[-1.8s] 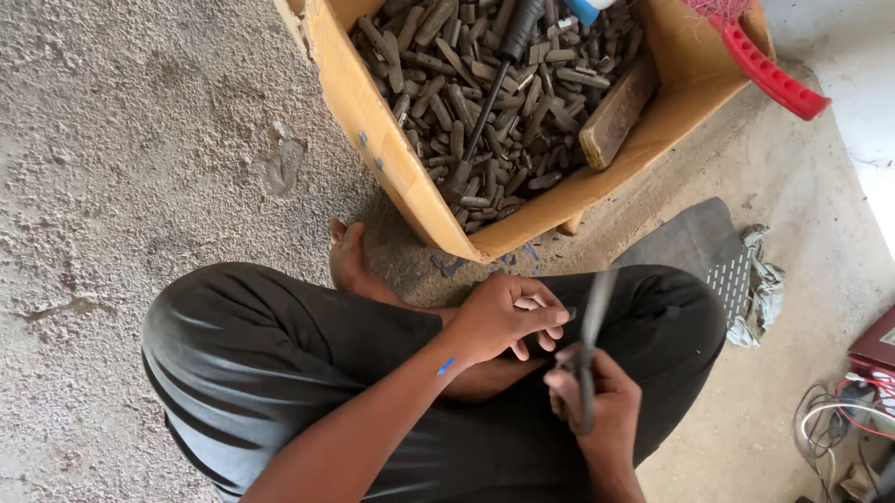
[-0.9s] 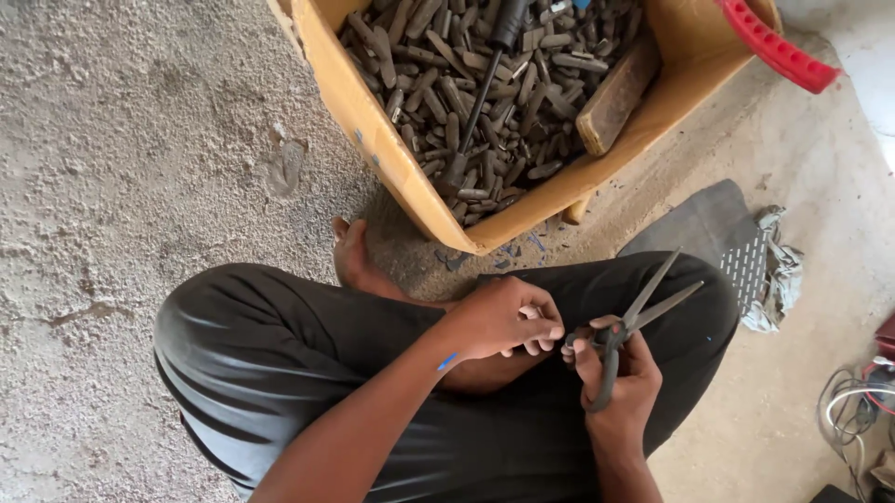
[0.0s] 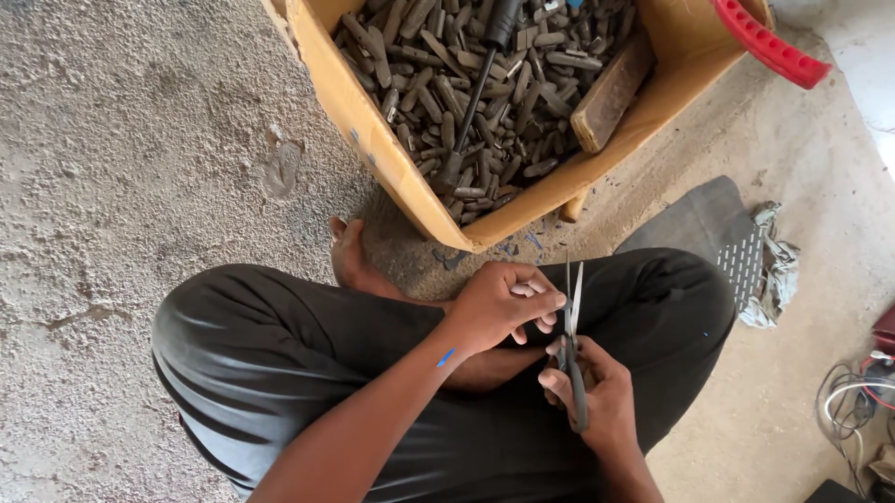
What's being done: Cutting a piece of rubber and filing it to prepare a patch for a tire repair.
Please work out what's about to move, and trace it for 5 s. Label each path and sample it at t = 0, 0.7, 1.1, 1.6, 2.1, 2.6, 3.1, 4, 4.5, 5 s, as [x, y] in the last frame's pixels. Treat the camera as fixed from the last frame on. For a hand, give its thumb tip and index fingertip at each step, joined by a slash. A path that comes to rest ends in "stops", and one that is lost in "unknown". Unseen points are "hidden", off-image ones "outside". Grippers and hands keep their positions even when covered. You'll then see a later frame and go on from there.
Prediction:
scissors with dark gray handles: [571, 348] [570, 344] [570, 344] [589, 342] [752, 425] [631, 311] [610, 321] [574, 334] stops
small black rubber patch: [566, 303] [567, 306] [565, 307] [562, 302] [562, 303] [556, 302] [555, 304] [545, 303] stops
left hand: [560, 299]/[555, 306] [562, 302]/[556, 308] [561, 302]/[556, 308] [557, 300]/[553, 306] [557, 298]/[554, 304] [549, 295]/[545, 301] [547, 288]/[548, 291] [540, 281]/[539, 294] [544, 284]/[540, 305] [549, 293]/[554, 312]
right hand: [540, 370]/[550, 352] [540, 368]/[549, 351] [540, 368]/[549, 350] [551, 358]/[560, 344] [716, 448]/[730, 435] [592, 324]/[615, 309] [573, 342]/[598, 317] [546, 350]/[580, 323] [546, 349]/[574, 321] [549, 342]/[577, 316]

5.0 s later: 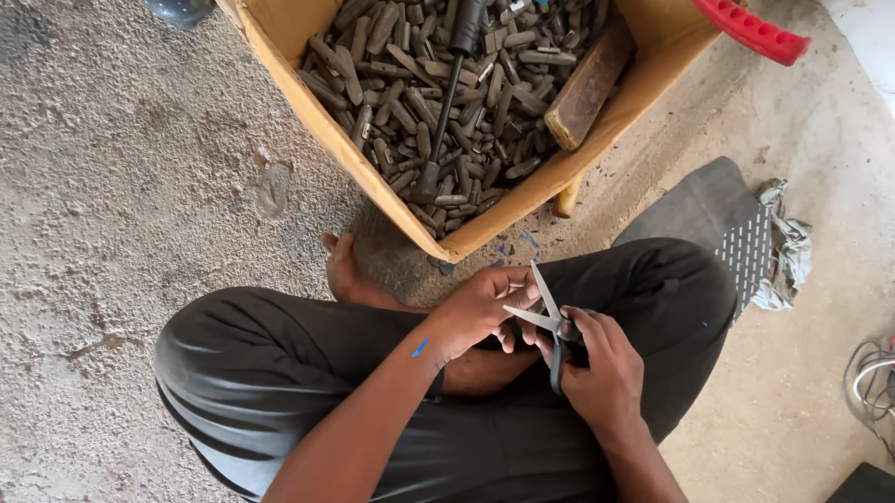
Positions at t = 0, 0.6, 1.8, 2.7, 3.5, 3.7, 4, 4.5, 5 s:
scissors with dark gray handles: [561, 327] [565, 328] [567, 328] [565, 323] [556, 302] [560, 301] [557, 303] [716, 308] [638, 383]
left hand: [538, 287]/[545, 305] [540, 288]/[538, 308] [539, 306]/[542, 302] [525, 293]/[544, 295] [533, 282]/[532, 279] [534, 281]/[533, 284] [535, 284]/[536, 284] [648, 303]/[631, 290] [491, 466]/[507, 437]
right hand: [544, 336]/[568, 308] [545, 335]/[574, 314] [543, 338]/[575, 313] [549, 330]/[576, 308] [561, 331]/[574, 287] [560, 330]/[578, 282] [565, 333]/[579, 287] [709, 349]/[768, 293] [714, 419]/[723, 359]

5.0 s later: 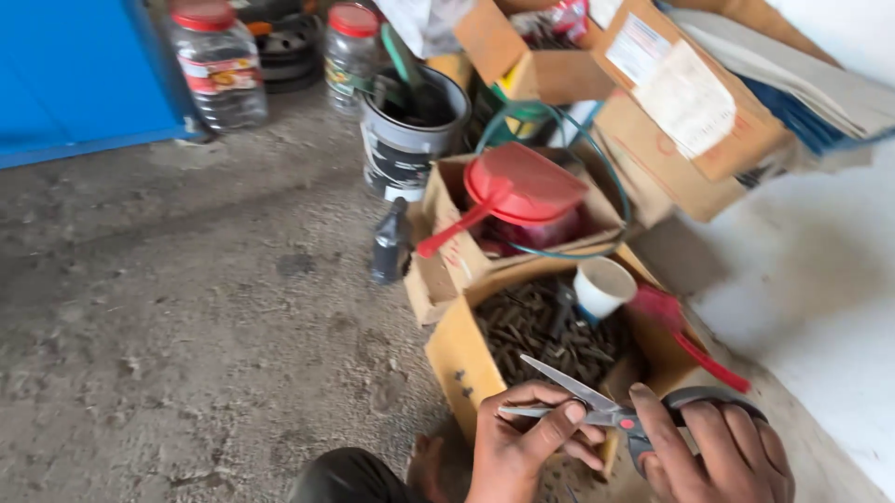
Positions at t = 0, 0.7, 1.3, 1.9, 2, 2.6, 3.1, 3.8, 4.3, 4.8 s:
scissors with dark gray handles: [622, 419] [588, 421] [587, 424] [591, 424] [591, 425] [597, 419] [607, 415] [609, 452] outside outside
left hand: [573, 407]/[576, 406] [541, 415]/[538, 421] [538, 416]/[535, 426] [544, 418]/[539, 427] [545, 418]/[539, 428] [547, 410]/[549, 417] [529, 413]/[551, 406] [554, 435]/[562, 433] [594, 493]/[608, 441] outside
right hand: [658, 448]/[645, 392] [636, 451]/[606, 385] [628, 450]/[611, 396] [628, 443]/[620, 400] [626, 441]/[618, 401] [632, 431]/[621, 393] [644, 431]/[633, 393] [645, 492]/[623, 422] outside outside

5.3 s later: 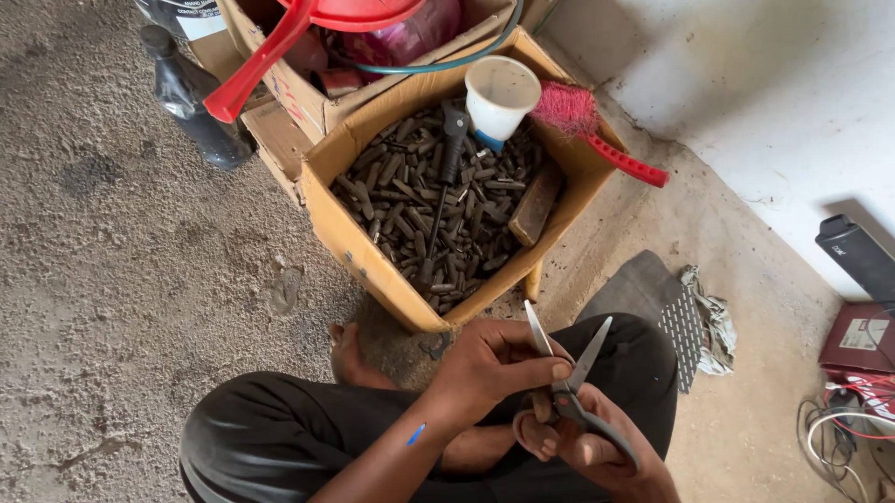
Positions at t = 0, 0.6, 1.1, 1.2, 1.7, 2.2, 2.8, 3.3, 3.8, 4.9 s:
right hand: [590, 448]/[546, 417] [596, 438]/[550, 414] [599, 445]/[555, 415] [602, 439]/[556, 416] [615, 446]/[557, 418] [622, 433]/[555, 418] [626, 434]/[548, 414] [626, 430]/[546, 413] [625, 433]/[550, 419] [619, 429]/[552, 420]

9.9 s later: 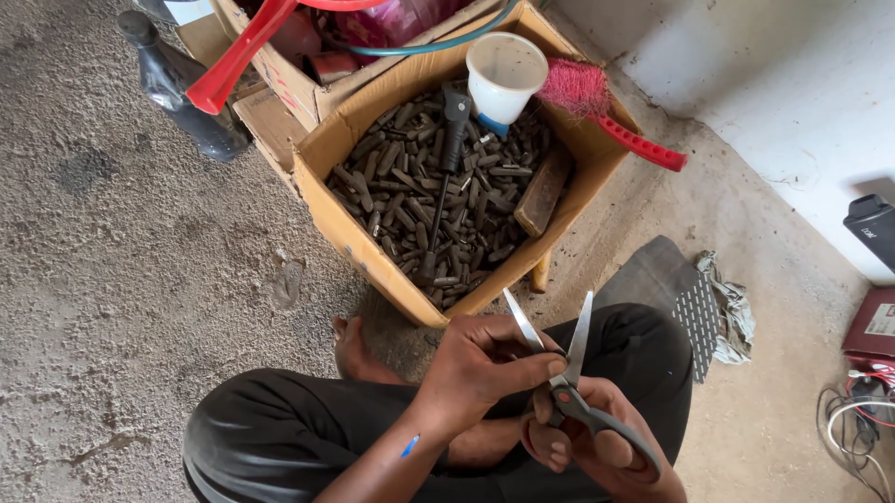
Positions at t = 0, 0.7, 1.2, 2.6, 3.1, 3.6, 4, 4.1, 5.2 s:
small black rubber patch: [558, 361] [557, 361] [555, 361] [552, 364] [551, 358] [548, 357] [549, 351] [548, 348] [547, 337]
left hand: [553, 362]/[556, 359] [550, 365]/[553, 358] [550, 366]/[554, 360] [546, 364]/[552, 355] [544, 359]/[551, 353] [546, 359]/[554, 351] [548, 354]/[552, 352] [545, 352]/[548, 353] [535, 336]/[545, 341]
right hand: [623, 426]/[543, 415] [616, 429]/[546, 421] [615, 432]/[547, 423] [600, 440]/[543, 425] [592, 441]/[548, 423] [607, 429]/[527, 412] [603, 432]/[523, 398] [611, 433]/[526, 397] [614, 425]/[529, 403]

